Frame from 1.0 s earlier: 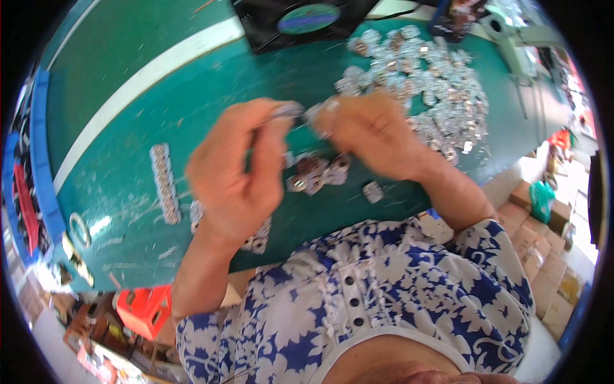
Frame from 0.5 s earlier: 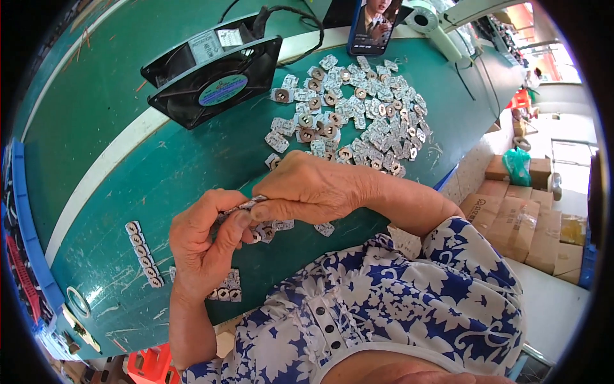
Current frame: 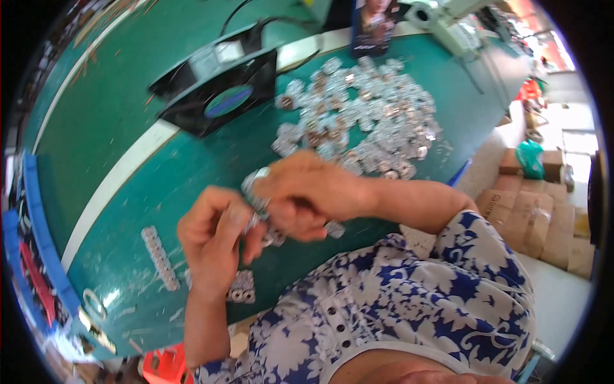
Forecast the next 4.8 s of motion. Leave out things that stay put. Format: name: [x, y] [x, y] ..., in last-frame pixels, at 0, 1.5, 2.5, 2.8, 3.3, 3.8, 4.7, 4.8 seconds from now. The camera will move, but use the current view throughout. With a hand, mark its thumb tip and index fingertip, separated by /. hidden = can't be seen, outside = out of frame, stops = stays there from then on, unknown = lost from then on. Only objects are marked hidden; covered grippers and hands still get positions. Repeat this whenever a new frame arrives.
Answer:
small white circuit board with battery holder: [251, 222] [248, 209] [246, 188] [240, 186] [246, 197] [245, 203] [266, 194] [267, 193]
left hand: [241, 208]/[248, 212] [256, 218]/[250, 204] [244, 197]/[240, 192] [239, 195]/[233, 192] [242, 202]/[242, 197] [245, 208]/[246, 203] [245, 206]/[245, 188] [247, 205]/[247, 187]
right hand: [263, 185]/[303, 217] [272, 219]/[283, 210] [264, 178]/[296, 207] [263, 182]/[295, 208] [265, 211]/[280, 205] [270, 212]/[282, 211] [264, 186]/[313, 214] [266, 186]/[314, 214]

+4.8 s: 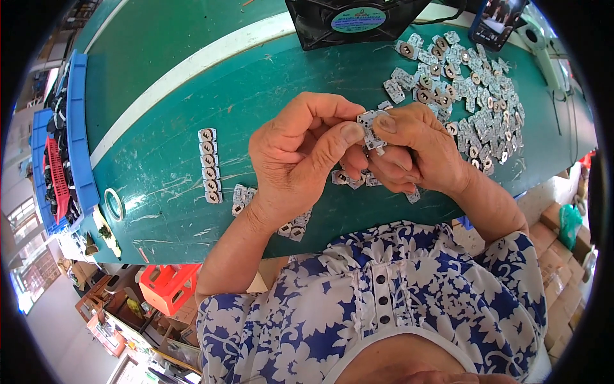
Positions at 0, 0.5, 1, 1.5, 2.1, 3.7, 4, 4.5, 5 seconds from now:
strip of six small circuit boards: [209, 166] [209, 166] [209, 166] [209, 166] [209, 166] [215, 137] [275, 103] [308, 119] [321, 126]
small white circuit board with battery holder: [371, 128] [366, 104] [373, 81] [372, 78] [340, 77] [324, 153] [324, 153] hidden hidden
left hand: [354, 129]/[356, 112] [353, 117]/[350, 99] [354, 121]/[343, 105] [344, 116]/[341, 104] [332, 106]/[325, 68] [217, 143]/[204, 132] [274, 123]/[280, 117] [328, 148]/[336, 142] [333, 148]/[344, 148]
right hand: [381, 118]/[413, 168] [377, 95]/[407, 141] [385, 74]/[413, 120] [376, 74]/[394, 122] [342, 70]/[371, 117] [411, 89]/[420, 135] [394, 90]/[421, 147] [378, 113]/[404, 166] [387, 113]/[410, 162]

